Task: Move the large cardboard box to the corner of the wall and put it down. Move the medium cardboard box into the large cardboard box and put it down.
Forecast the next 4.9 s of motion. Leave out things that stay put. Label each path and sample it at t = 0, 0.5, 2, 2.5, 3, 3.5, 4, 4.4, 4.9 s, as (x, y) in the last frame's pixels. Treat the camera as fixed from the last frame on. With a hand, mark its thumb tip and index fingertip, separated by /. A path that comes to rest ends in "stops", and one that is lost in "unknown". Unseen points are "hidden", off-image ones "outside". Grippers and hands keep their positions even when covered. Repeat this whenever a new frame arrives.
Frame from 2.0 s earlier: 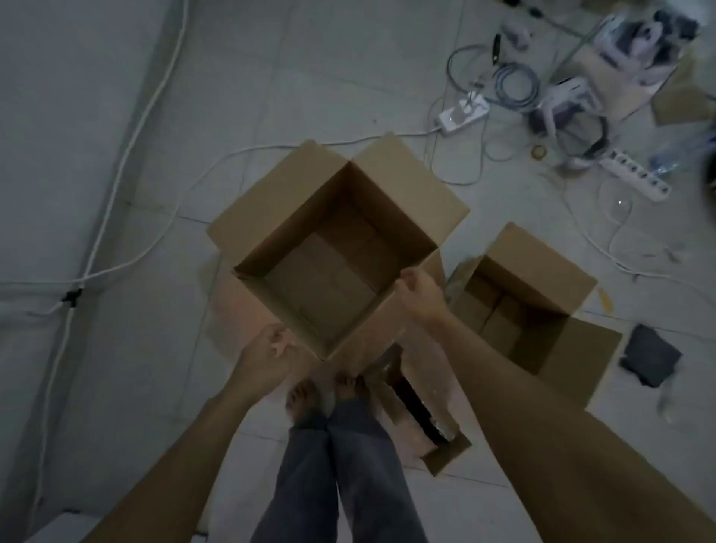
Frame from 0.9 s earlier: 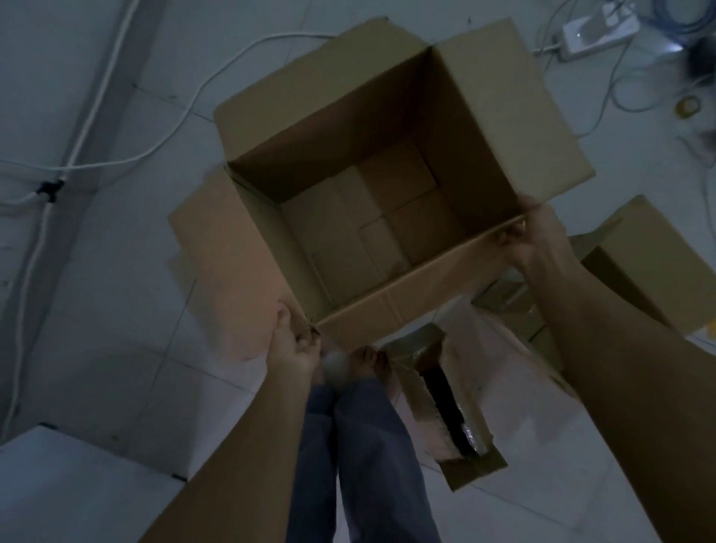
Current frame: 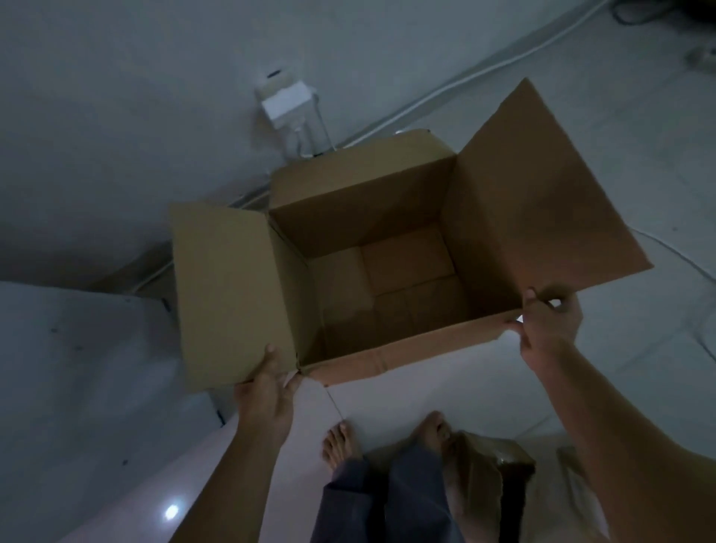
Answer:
large cardboard box: (386, 263) (310, 295) (309, 274) (289, 265) stops
medium cardboard box: (582, 493) (582, 493) (582, 493) (582, 493) (582, 493) (582, 493) (582, 493) outside outside
left hand: (278, 348)/(268, 343) (180, 432)/(169, 425) (189, 388)/(187, 392) (193, 397)/(196, 411) (300, 439)/(293, 425) outside outside (700, 537)/(683, 487) (693, 516)/(670, 493)
right hand: (524, 294)/(532, 283) (422, 302)/(432, 278) (379, 284)/(389, 277) (391, 306)/(397, 304) (440, 397)/(439, 384) outside outside outside outside

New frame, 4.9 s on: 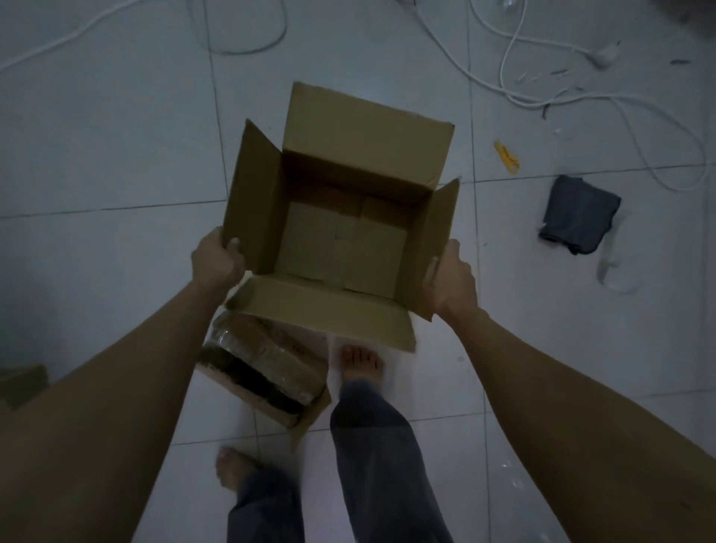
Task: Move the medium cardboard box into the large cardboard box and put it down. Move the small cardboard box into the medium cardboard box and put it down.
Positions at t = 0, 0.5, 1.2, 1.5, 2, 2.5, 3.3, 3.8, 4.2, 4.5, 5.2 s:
medium cardboard box: (347, 233) (249, 222) outside outside outside outside outside outside outside stops
left hand: (234, 237)/(230, 234) (71, 287)/(84, 286) outside outside outside outside outside outside outside outside (139, 476)/(153, 435)
right hand: (437, 261)/(443, 251) (369, 203)/(374, 190) outside unknown

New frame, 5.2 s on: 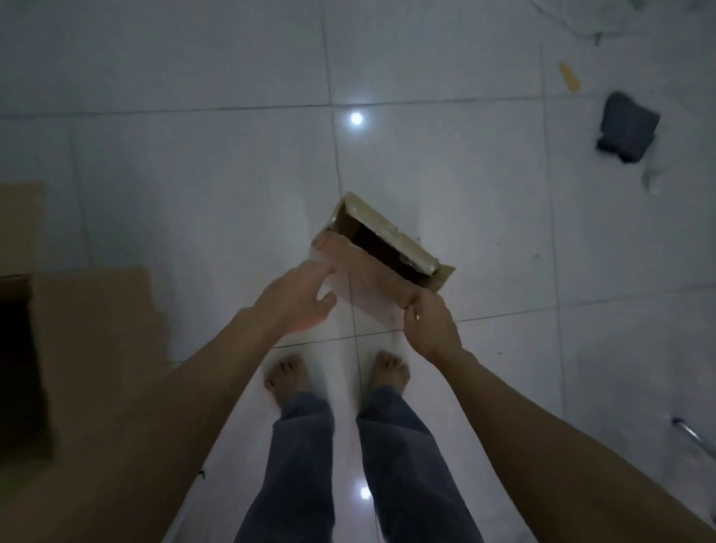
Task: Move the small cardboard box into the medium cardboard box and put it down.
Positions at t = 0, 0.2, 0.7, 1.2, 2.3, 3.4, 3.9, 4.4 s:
small taped cardboard box: (380, 255) (381, 251) (373, 262) (373, 259) (309, 262) outside (37, 387) (65, 358)
left hand: (333, 290)/(332, 263) (344, 267)/(352, 247) (344, 260)/(333, 253) (346, 254)/(321, 221) (138, 361)/(141, 301) outside outside (6, 470)/(4, 461)
right hand: (413, 304)/(412, 303) (425, 293)/(437, 289) (437, 288)/(439, 283) (438, 279)/(438, 270) (482, 290)/(466, 247) outside outside outside

